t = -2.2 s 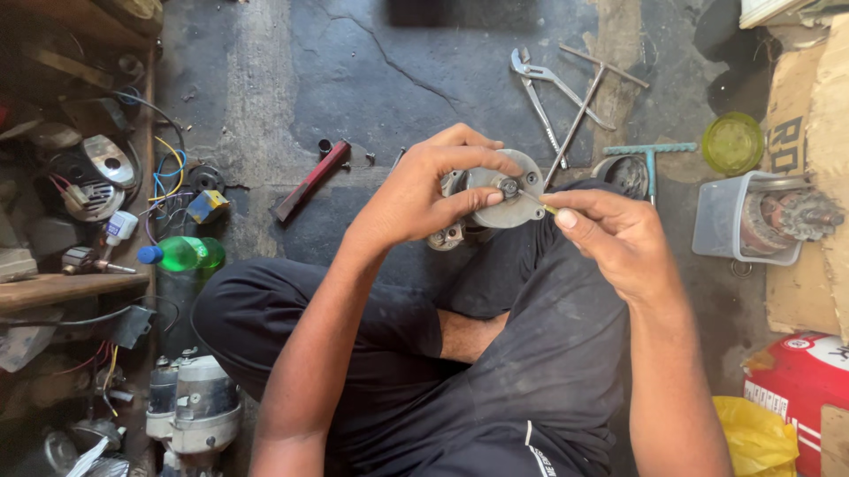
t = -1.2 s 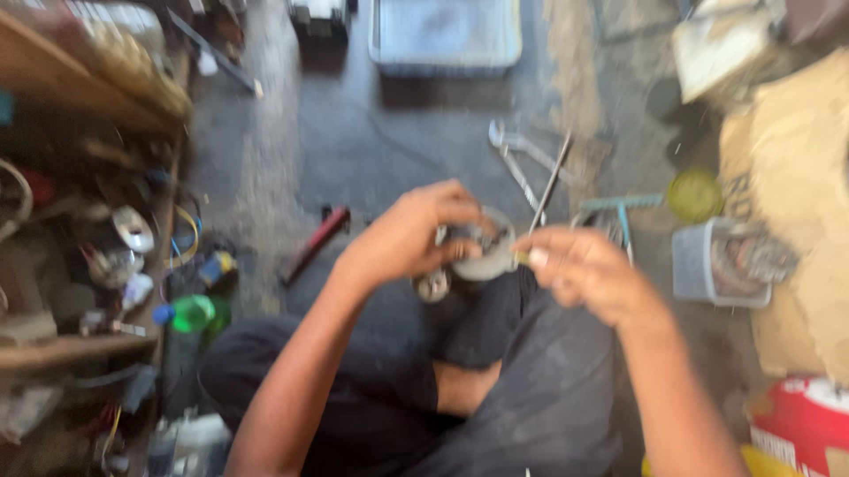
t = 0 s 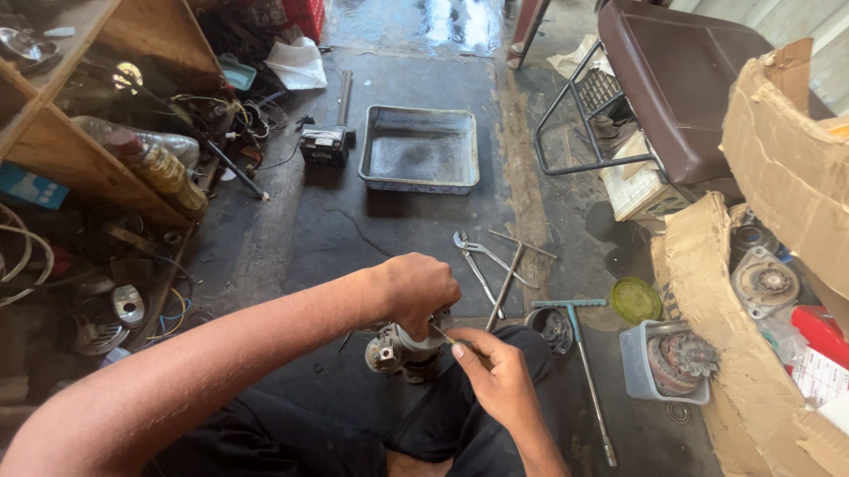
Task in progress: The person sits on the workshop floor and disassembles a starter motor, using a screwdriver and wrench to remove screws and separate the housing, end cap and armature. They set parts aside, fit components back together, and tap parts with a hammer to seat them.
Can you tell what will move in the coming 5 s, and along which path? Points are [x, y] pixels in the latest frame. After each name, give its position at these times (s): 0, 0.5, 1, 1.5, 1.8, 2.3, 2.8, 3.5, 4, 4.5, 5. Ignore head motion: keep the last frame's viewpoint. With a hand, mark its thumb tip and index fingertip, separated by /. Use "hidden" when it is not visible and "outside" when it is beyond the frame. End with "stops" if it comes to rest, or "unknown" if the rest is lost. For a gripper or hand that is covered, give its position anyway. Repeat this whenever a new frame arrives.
yellow-handled screwdriver: [448, 339] [452, 339] [464, 346] [480, 339] [479, 333] [486, 339] [534, 299] [436, 294] stops
round grey motor end cap: [427, 331] [429, 333] [426, 329] [452, 311] [442, 318] [444, 327] [447, 308] stops
starter drive housing with armature and solenoid: [393, 354] [394, 354] [394, 349] [406, 349] [404, 343] [407, 350] [413, 340] [413, 340] [413, 340] [413, 340] [416, 327]
left hand: [417, 332]/[433, 309] [415, 330]/[428, 306] [424, 326]/[424, 302] [438, 323]/[426, 302] [428, 322]/[428, 299] [432, 324]/[441, 307] [364, 286]/[357, 273] [365, 293]/[361, 287] [367, 282]/[354, 278] [411, 288]/[403, 256] [448, 348]/[433, 283]
right hand: [457, 347]/[451, 334] [455, 344]/[449, 331] [455, 343]/[452, 324] [463, 334]/[460, 316] [464, 331]/[461, 312] [471, 336]/[467, 318] [536, 319]/[531, 303] [491, 282]/[489, 266] outside/[654, 469] [588, 257]/[596, 248] [491, 280]/[502, 261]

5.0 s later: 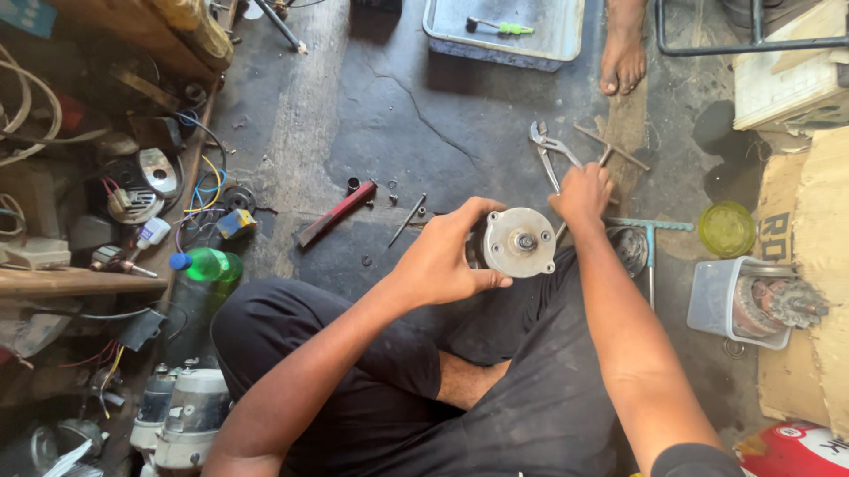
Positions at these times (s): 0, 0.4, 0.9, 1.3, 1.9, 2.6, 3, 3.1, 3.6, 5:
round grey motor end cap: [520, 242] [520, 242] [521, 244] [521, 242] [520, 240] [526, 243] [484, 148] [451, 116] [406, 156] [393, 157]
cylindrical motor housing with brush plate: [480, 246] [479, 248] [481, 248] [482, 251] [485, 249] [490, 251] [512, 246] stops
silver water pump pliers: [550, 152] [550, 151] [654, 180] [504, 338] [519, 331] [528, 340] [578, 312] [581, 294] [548, 181] [551, 183]
left hand: [509, 283]/[504, 209] [513, 282]/[495, 212] [509, 283]/[485, 218] [502, 277]/[484, 210] [491, 272]/[487, 206] [520, 282]/[489, 188] [503, 201]/[449, 115] [476, 158]/[423, 82] [419, 178]/[395, 125] [479, 299]/[476, 199]
right hand: [545, 197]/[562, 176] [544, 187]/[576, 152] [613, 180]/[628, 160] [483, 328]/[489, 304] [504, 339]/[516, 304] [511, 349]/[528, 292] [560, 315]/[572, 280] [561, 299]/[572, 268] [533, 203]/[560, 167] [550, 258]/[553, 201]

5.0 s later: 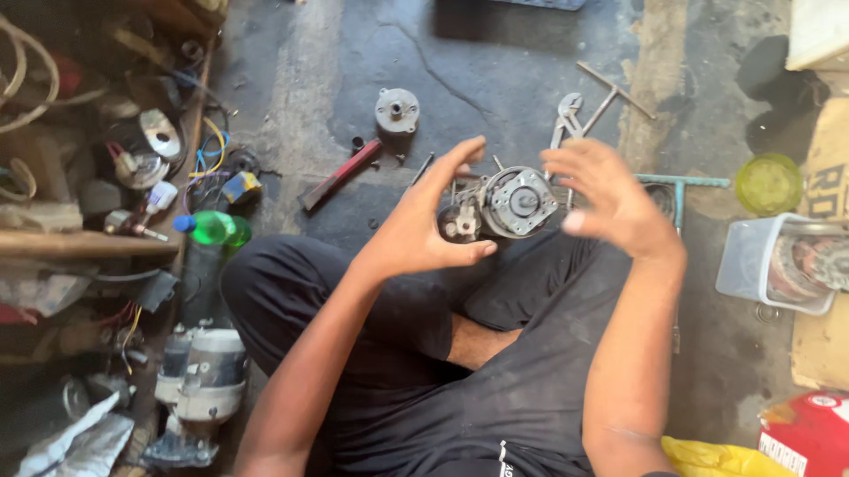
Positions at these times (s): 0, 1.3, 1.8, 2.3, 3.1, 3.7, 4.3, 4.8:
cylindrical motor housing with brush plate: [519, 203] [501, 204] [503, 188] [509, 191] [507, 195] [536, 169] [543, 150] [409, 176]
starter drive housing with armature and solenoid: [470, 216] hidden [514, 236] hidden hidden [500, 224] stops
silver water pump pliers: [568, 130] [597, 210] [606, 220] [536, 229] [548, 267] [530, 253] [557, 215] [566, 163]
left hand: [486, 255]/[483, 147] [498, 242]/[496, 168] [508, 230]/[495, 149] [505, 231]/[496, 159] [495, 233]/[489, 165] [535, 215]/[523, 135] [536, 204]/[520, 103] [446, 209]/[393, 140]
right hand: [566, 213]/[571, 151] [576, 238]/[576, 234] [612, 276]/[592, 259] [539, 247]/[519, 231] [539, 284]/[526, 299] [522, 259]/[510, 267] [536, 226]/[539, 222] [552, 177]/[575, 159]

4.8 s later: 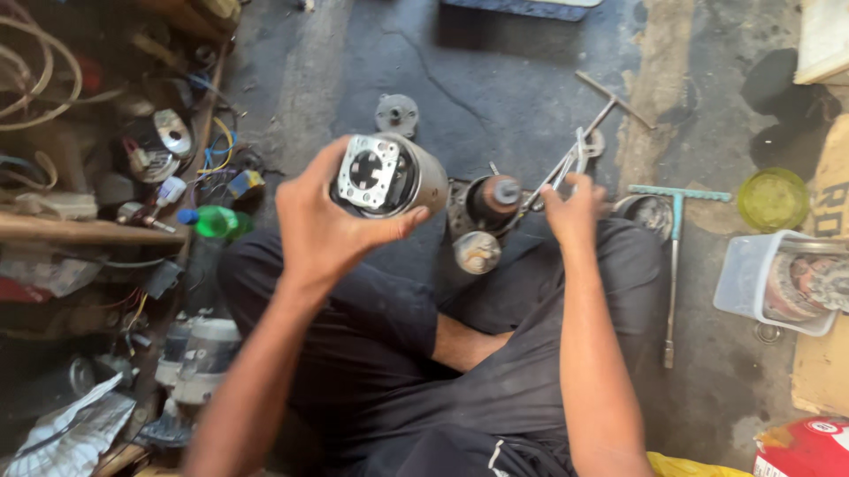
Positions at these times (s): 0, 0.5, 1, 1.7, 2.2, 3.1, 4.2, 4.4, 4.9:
cylindrical motor housing with brush plate: [387, 178] [474, 339] [554, 360] [577, 332] [565, 333] [426, 91] [454, 133] stops
starter drive housing with armature and solenoid: [482, 221] [482, 221] [482, 221] [482, 221] [482, 221] [482, 221] [515, 195] [460, 210] [504, 212]
left hand: [423, 210]/[375, 144] [461, 395]/[446, 290] [473, 311]/[494, 303] [509, 383]/[506, 328] [541, 403]/[520, 283] [462, 116]/[400, 77] [376, 99]/[381, 100] [408, 112]/[403, 101] [499, 228]/[490, 184]
right hand: [549, 186]/[572, 169] [457, 394]/[528, 298] [515, 391]/[598, 341] [633, 367]/[587, 294] [584, 358]/[537, 305] [466, 290]/[529, 251] [533, 197]/[549, 161] [481, 217]/[483, 182] [511, 245]/[539, 177]

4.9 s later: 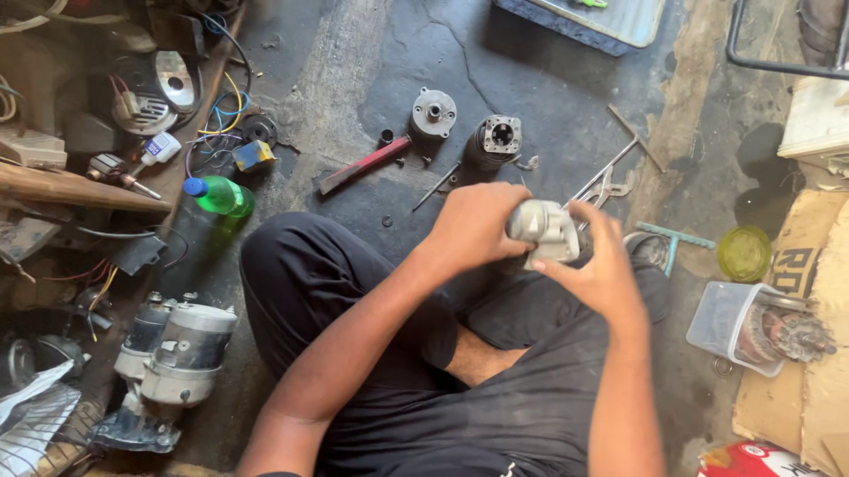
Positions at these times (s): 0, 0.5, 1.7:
left hand: [527, 246]/[527, 201] [547, 257]/[545, 202] [588, 205]/[573, 197]
right hand: [534, 263]/[572, 203] [524, 254]/[567, 205] [588, 175]/[602, 147]

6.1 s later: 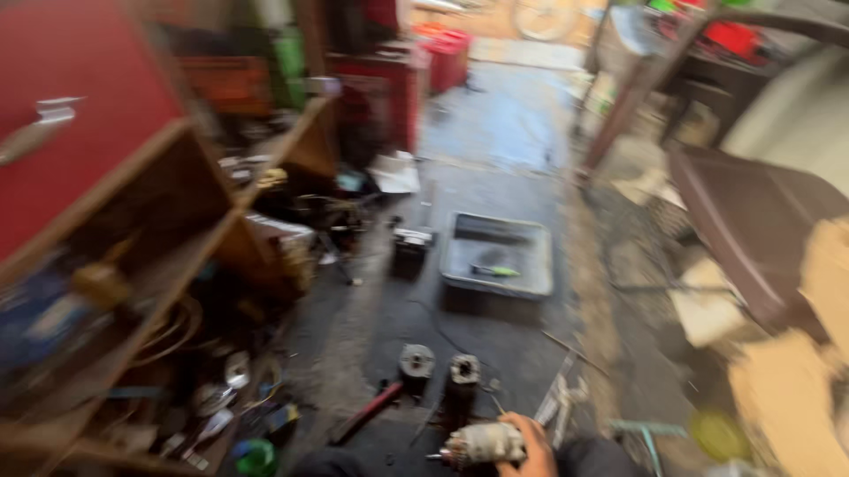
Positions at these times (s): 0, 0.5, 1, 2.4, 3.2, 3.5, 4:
starter drive housing with armature and solenoid: [486, 444] [484, 444] [482, 443] [505, 446] [511, 452] [511, 452] [519, 452]
small open-end spanner: hidden hidden hidden [471, 458] outside outside [528, 474]
right hand: [501, 450]/[506, 413] [500, 456]/[506, 417] [501, 453]/[504, 417] [503, 475]/[505, 460] outside/[541, 476] outside outside/[532, 476]

